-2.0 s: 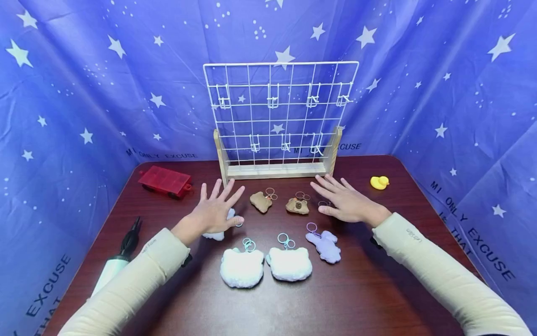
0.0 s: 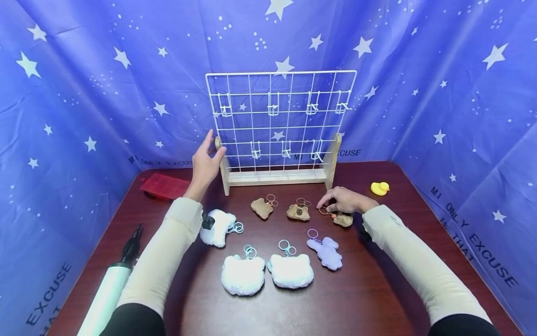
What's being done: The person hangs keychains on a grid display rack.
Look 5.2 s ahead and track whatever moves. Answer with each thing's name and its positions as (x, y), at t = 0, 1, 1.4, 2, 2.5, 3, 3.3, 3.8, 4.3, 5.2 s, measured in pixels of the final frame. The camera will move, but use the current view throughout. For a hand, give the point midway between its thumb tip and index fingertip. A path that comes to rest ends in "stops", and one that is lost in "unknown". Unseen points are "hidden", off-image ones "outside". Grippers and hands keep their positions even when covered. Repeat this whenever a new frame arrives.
brown capybara plush keychain: (343, 220) (344, 220) (344, 220) (341, 217) (335, 211) (333, 200) (333, 190) (337, 172) (337, 160) (342, 141)
right hand: (327, 210) (328, 211) (332, 209) (332, 201) (339, 191) (343, 181) (346, 172) (350, 156) (352, 137) (358, 113)

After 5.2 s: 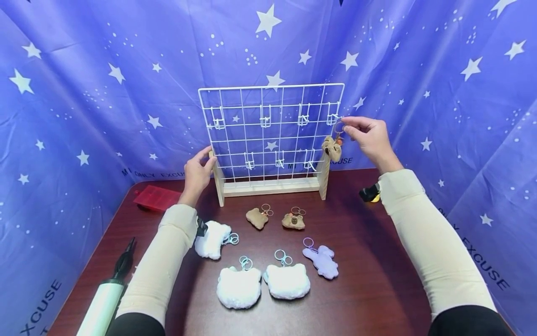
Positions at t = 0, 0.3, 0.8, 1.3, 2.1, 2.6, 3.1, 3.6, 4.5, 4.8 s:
right hand: (347, 122) (347, 121) (346, 119) (348, 122) (342, 155) (326, 175) (309, 189) (302, 200) (300, 208) (300, 208)

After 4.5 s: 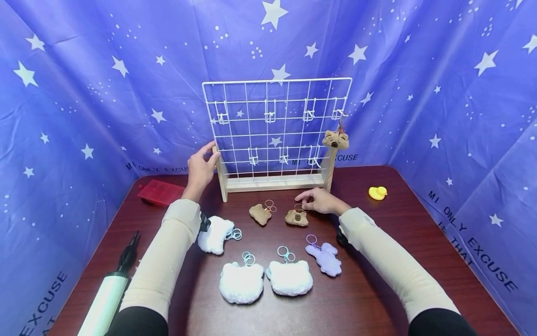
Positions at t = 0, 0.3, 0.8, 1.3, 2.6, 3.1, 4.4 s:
brown capybara plush keychain: (296, 218) (296, 218) (296, 218) (296, 218) (296, 218) (296, 217) (303, 200)
right hand: (304, 204) (304, 205) (304, 207) (305, 207) (303, 200) (304, 196) (309, 182)

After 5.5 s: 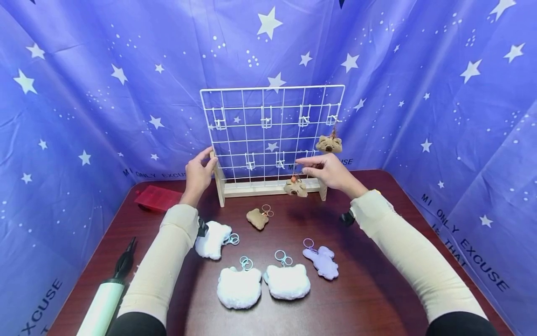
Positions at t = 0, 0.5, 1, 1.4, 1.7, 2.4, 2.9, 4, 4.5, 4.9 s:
brown capybara plush keychain: (295, 189) (299, 171) (303, 161) (305, 151) (304, 148) stops
right hand: (304, 165) (309, 149) (312, 135) (315, 125) (315, 123) (317, 123) (319, 125) (320, 159) (312, 185) (309, 207)

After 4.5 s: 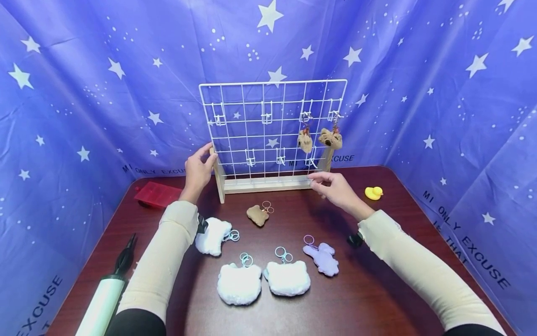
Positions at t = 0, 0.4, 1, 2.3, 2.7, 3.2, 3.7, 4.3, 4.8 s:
purple bunny plush keychain: (323, 259) (323, 259) (323, 259) (323, 259) (322, 257) (321, 255) (317, 248) (310, 235) (303, 218)
right hand: (313, 182) (310, 204) (310, 230) (311, 240) (314, 239) (313, 232) (312, 223) (311, 212) (310, 199)

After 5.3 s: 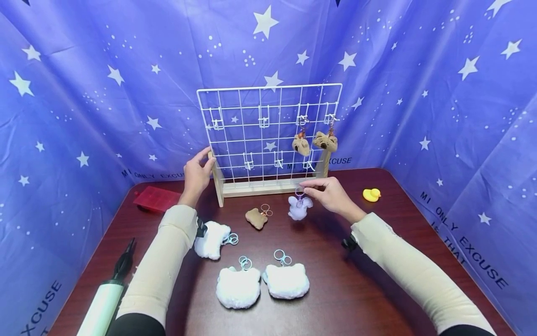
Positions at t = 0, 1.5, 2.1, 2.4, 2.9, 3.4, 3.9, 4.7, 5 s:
purple bunny plush keychain: (300, 207) (279, 171) (269, 159) (268, 155) (268, 146) (266, 147) (266, 143) stops
right hand: (306, 188) (284, 148) (276, 135) (275, 129) (275, 120) (275, 120) (280, 127) (277, 152) (272, 164)

